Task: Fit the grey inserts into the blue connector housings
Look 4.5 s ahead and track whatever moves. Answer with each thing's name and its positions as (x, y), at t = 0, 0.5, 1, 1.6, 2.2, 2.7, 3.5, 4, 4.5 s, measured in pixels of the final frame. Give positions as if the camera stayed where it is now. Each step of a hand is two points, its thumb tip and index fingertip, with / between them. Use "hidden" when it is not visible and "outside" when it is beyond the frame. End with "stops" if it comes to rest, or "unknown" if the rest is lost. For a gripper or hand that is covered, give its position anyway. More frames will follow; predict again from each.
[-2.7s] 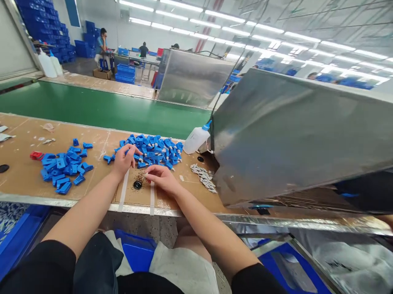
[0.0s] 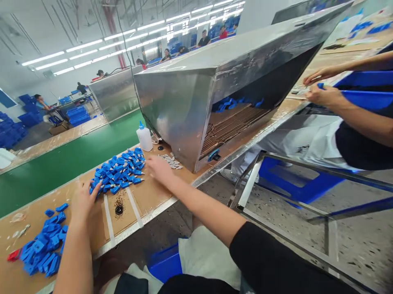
handful of blue connector housings: hidden hidden (80, 235) (67, 224) (87, 197) (98, 196) (106, 193) (100, 189) (107, 186)
blue connector housing: hidden hidden hidden hidden hidden hidden (113, 190) (109, 200) (114, 197)
left hand: (102, 183)/(98, 182) (69, 202)/(67, 203) (89, 232)/(85, 228) (56, 216)/(67, 215) (78, 188)/(87, 187) (104, 189)/(107, 187) (111, 191)/(112, 189) (93, 176)/(98, 179) (102, 176)/(106, 177)
right hand: (146, 168)/(145, 166) (143, 169)/(141, 170) (116, 211)/(117, 211) (116, 217)/(118, 218) (116, 191)/(117, 192) (117, 187)/(117, 186) (119, 190)/(121, 194) (119, 200)/(122, 202) (124, 199)/(123, 202)

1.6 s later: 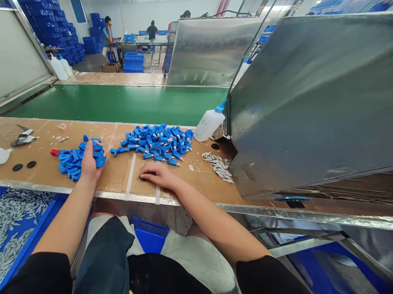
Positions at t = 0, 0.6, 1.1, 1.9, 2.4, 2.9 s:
handful of blue connector housings: (98, 154) (123, 142) (133, 148) (141, 150) (139, 143) (147, 144)
blue connector housing: hidden hidden hidden (149, 151) (143, 158) (149, 159)
left hand: (92, 142)/(100, 147) (120, 128)/(127, 133) (142, 145)/(143, 145) (147, 150)/(147, 149) (141, 126)/(142, 131) (149, 131)/(150, 134)
right hand: (141, 176)/(140, 177) (154, 154)/(151, 155) (158, 152)/(156, 150) (154, 154)/(153, 159) (148, 163)/(149, 166) (151, 164)/(149, 166)

